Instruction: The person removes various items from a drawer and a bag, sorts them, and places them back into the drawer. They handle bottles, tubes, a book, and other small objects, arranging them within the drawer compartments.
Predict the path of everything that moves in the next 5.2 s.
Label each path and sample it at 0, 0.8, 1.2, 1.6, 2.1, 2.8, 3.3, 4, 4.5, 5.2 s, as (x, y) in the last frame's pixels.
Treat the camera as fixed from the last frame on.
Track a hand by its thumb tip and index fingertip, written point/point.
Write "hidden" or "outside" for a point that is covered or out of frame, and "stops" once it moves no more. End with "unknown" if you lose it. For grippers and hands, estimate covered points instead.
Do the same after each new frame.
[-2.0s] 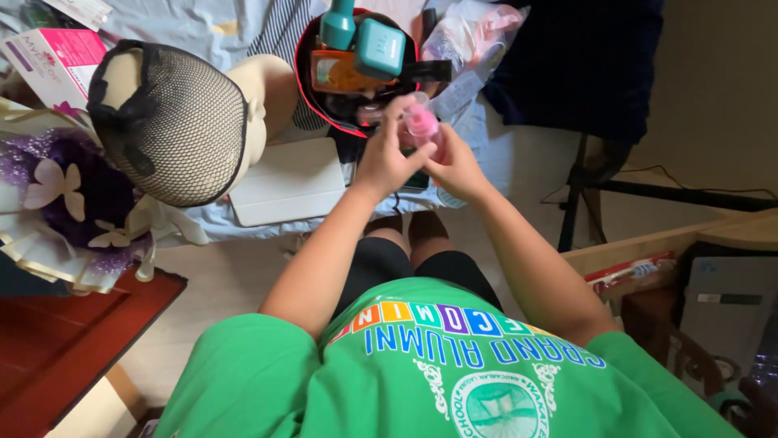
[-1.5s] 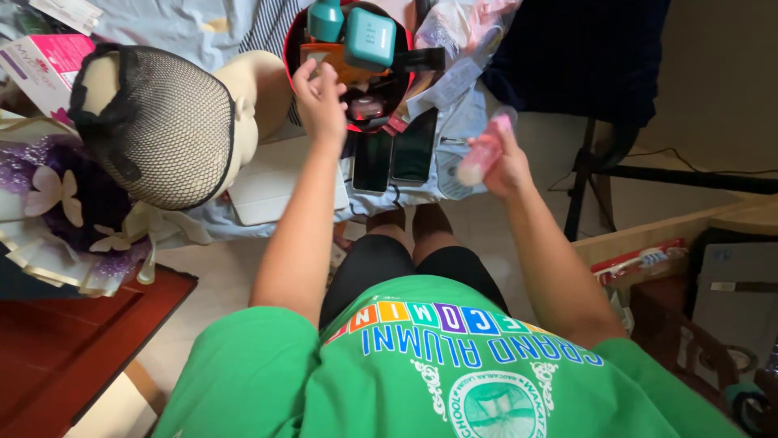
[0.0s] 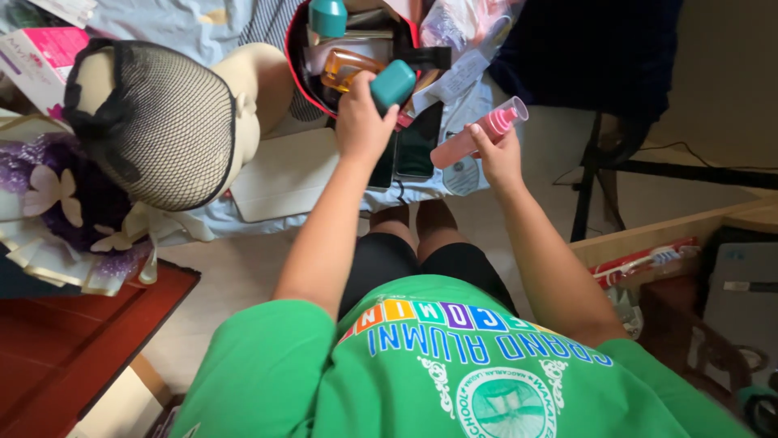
pink spray bottle: (477, 135) (479, 158) (476, 154) (470, 160) (469, 159) (471, 156) (446, 136) (467, 122) (469, 125) (474, 121)
teal pump bottle: (327, 16) (310, 8) (323, 100) (344, 95) stops
cream tube with purple cap: (359, 46) (359, 46) (359, 46) (359, 46) (359, 46) (359, 40) (415, 97) (443, 149) (448, 155) (452, 152)
left hand: (398, 108)/(373, 77) (331, 12)/outside (325, 93)/(316, 78) (357, 102)/(334, 76) (326, 22)/(330, 11) (333, 32)/(341, 22) (431, 108)/(405, 120) (355, 25)/(348, 24) (340, 40)/(338, 37) (320, 35)/(322, 34)
right hand: (475, 126)/(482, 121) (483, 130)/(480, 132) (486, 123)/(474, 126) (477, 128)/(468, 132) (475, 129)/(467, 132) (476, 124)/(468, 129) (433, 132)/(426, 117) (457, 135)/(433, 123) (460, 137)/(435, 129) (465, 134)/(441, 129)

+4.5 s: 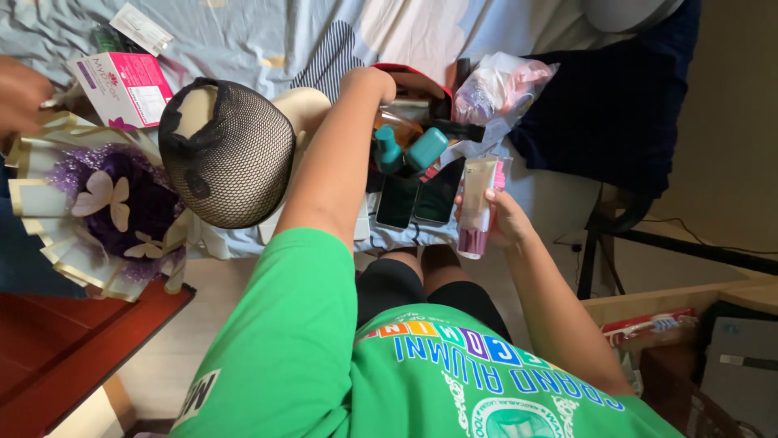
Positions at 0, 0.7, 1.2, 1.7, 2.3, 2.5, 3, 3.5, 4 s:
pink spray bottle: (497, 183) (502, 179) (506, 182) (507, 182) (507, 185) (508, 186) (520, 232) outside outside
cream tube with purple cap: (477, 207) (480, 204) (484, 204) (484, 203) (485, 207) (486, 208) (501, 219) (633, 423) outside
pale lavender tube with white cap: hidden (399, 103) (400, 97) (372, 78) (396, 118) (402, 98) (398, 101) (398, 101) hidden
left hand: (386, 96)/(383, 92) (369, 90)/(370, 88) (362, 83)/(364, 81) (347, 67)/(350, 59) (378, 123)/(365, 110) (388, 74)/(373, 60) (507, 236)/(506, 210) (610, 397)/(627, 388) outside
right hand: (490, 192)/(465, 182) (493, 190)/(469, 183) (498, 189)/(472, 182) (500, 188)/(474, 183) (500, 191)/(475, 185) (501, 194)/(475, 187) (520, 220)/(512, 204) outside/(641, 422) outside

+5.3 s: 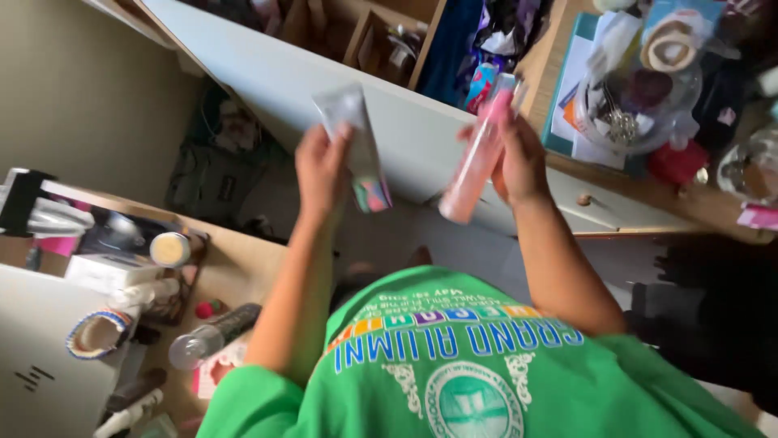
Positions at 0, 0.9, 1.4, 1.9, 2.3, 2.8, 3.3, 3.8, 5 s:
pink spray bottle: (479, 151) outside (327, 4) (298, 20) (296, 4) outside hidden hidden hidden
cream tube with purple cap: (354, 146) (311, 18) (324, 27) hidden hidden hidden hidden hidden hidden
left hand: (344, 123)/(349, 126) (305, 5)/(307, 3) (315, 11)/(315, 12) outside outside (270, 52)/(248, 30) (356, 297)/(334, 293) outside outside
right hand: (511, 115)/(485, 110) outside (331, 17)/outside (301, 35)/(293, 5) (300, 26)/outside outside (318, 289)/(315, 281) outside outside

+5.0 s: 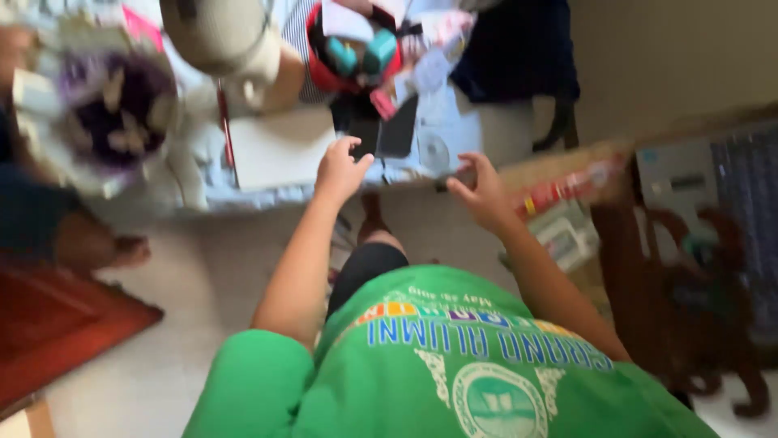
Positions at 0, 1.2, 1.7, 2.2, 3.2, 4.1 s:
teal rectangular bottle: (379, 51) (435, 118) (452, 122) (465, 116) (463, 108) (463, 108)
teal pump bottle: (342, 57) (351, 51) (420, 100) (441, 78) (436, 87) (436, 87)
pale lavender tube with white cap: (346, 22) (346, 22) (346, 22) (346, 22) (403, 78) (409, 111)
orange bottle: hidden (362, 48) (362, 48) (362, 48) (362, 48) (377, 73)
left hand: (371, 157)/(358, 141) (359, 63)/(348, 35) (429, 107)/(414, 90) (436, 89)/(443, 68) (364, 52)/(345, 56) (374, 89)/(374, 76)
right hand: (450, 184)/(460, 159) (432, 109)/(449, 117) (453, 120)/(468, 112) (469, 119)/(488, 112) (398, 54)/(394, 60) (419, 103)/(419, 103)

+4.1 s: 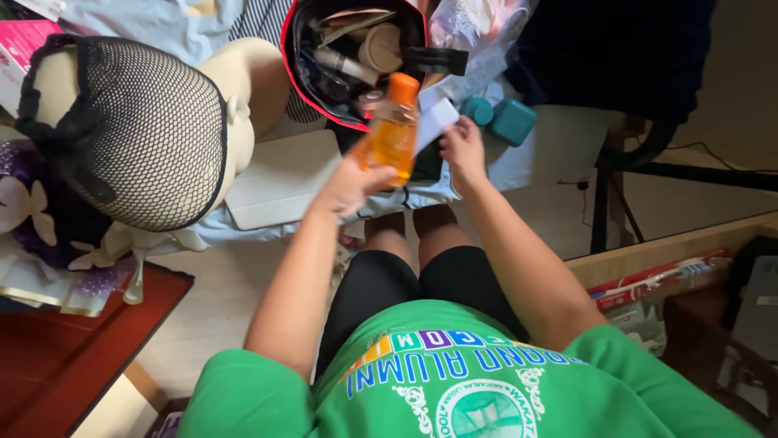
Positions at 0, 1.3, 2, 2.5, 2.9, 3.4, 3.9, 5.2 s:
pale lavender tube with white cap: (434, 124) (419, 142) (419, 142) (419, 142) (419, 142) (431, 134) (433, 138) outside
orange bottle: (393, 131) (454, 151) (446, 154) (443, 156) (450, 187) (450, 220) (470, 232) outside
round pink and white compact: (371, 103) (326, 76) (373, 104) (373, 104) (373, 104) (373, 104) (373, 104) hidden
slim white bottle with clear cap: (345, 64) (345, 64) (345, 64) (362, 75) (392, 143) (448, 165) (493, 185) outside
left hand: (391, 172)/(389, 131) (323, 92)/(305, 56) (331, 48)/(344, 37) (345, 66)/(342, 52) (384, 166)/(385, 136) (427, 145)/(422, 143) (417, 170)/(406, 151) outside
right hand: (449, 124)/(448, 115) (474, 128)/(466, 123) (463, 132)/(457, 126) (461, 131)/(455, 128) (446, 158)/(444, 140) (437, 189)/(430, 179) (476, 197)/(468, 185) outside

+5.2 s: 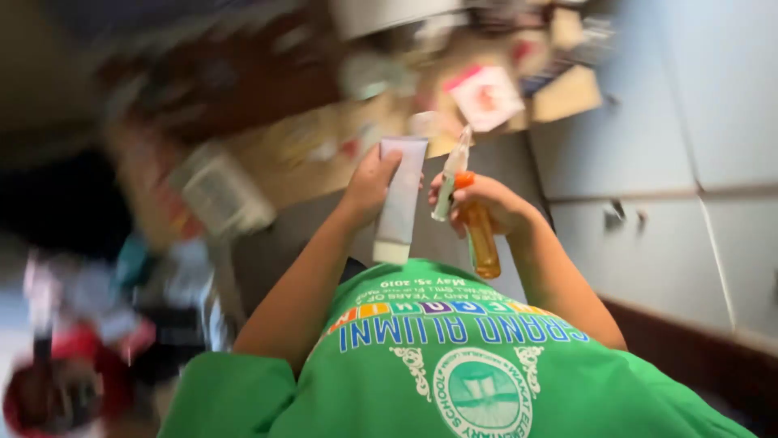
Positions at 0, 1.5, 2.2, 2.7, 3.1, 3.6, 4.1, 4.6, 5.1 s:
pale lavender tube with white cap: (399, 198) outside outside outside stops
orange bottle: (478, 227) outside outside outside outside outside outside outside outside
slim white bottle with clear cap: (452, 173) outside outside outside outside hidden hidden hidden outside
left hand: (397, 152)/(409, 152) outside outside outside outside outside outside outside outside
right hand: (460, 191)/(436, 183) outside outside outside outside outside outside outside outside

